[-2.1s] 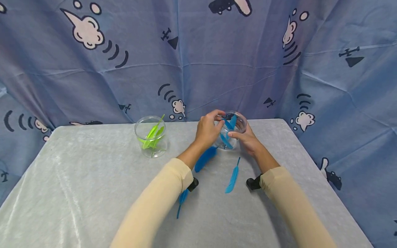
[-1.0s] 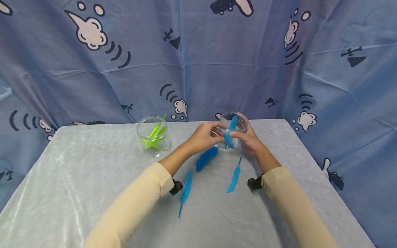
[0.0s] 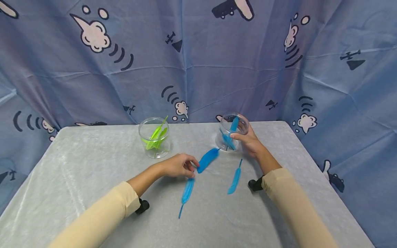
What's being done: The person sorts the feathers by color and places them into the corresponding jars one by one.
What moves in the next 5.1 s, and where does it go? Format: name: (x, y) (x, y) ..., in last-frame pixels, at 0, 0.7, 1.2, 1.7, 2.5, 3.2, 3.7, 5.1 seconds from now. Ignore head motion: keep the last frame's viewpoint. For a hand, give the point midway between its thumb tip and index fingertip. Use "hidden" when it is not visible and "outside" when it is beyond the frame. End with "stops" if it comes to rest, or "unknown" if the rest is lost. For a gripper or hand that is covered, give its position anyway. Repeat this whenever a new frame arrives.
slender blue feather: (187, 192) (187, 192) (192, 177) (202, 161) (216, 127) (225, 111) (229, 117) (226, 133)
left hand: (203, 172) (202, 172) (206, 156) (213, 142) (218, 112) (223, 100) (230, 107) (227, 123)

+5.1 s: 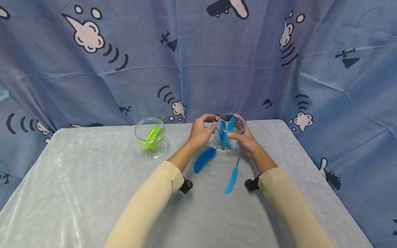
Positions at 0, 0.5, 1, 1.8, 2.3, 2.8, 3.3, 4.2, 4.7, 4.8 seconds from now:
broad blue feather: (205, 159) (205, 159) (206, 159) (206, 159) (208, 146) (214, 127) (226, 112) (230, 119) (241, 128) (241, 128)
left hand: (223, 122) (217, 146) (215, 152) (216, 153) (215, 142) (220, 129) (231, 116) (237, 122) (239, 127) (239, 128)

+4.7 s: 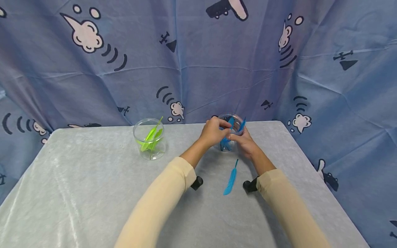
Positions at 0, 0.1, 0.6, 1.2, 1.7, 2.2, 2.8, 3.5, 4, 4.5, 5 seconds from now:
slender blue feather: (232, 178) (232, 178) (232, 178) (232, 178) (232, 179) (231, 178) (234, 171) (225, 163) (229, 126) (232, 113) (231, 115)
left hand: (238, 128) (237, 129) (235, 136) (241, 165) (243, 172) (241, 171) (239, 171) (232, 164) (234, 131) (238, 116) (238, 118)

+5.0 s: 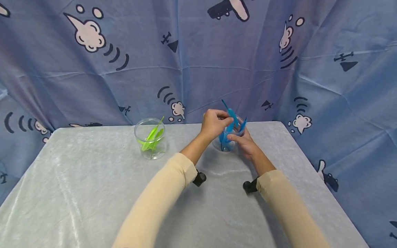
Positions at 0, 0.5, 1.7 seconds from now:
slender blue feather: (232, 115) (229, 118) (226, 128)

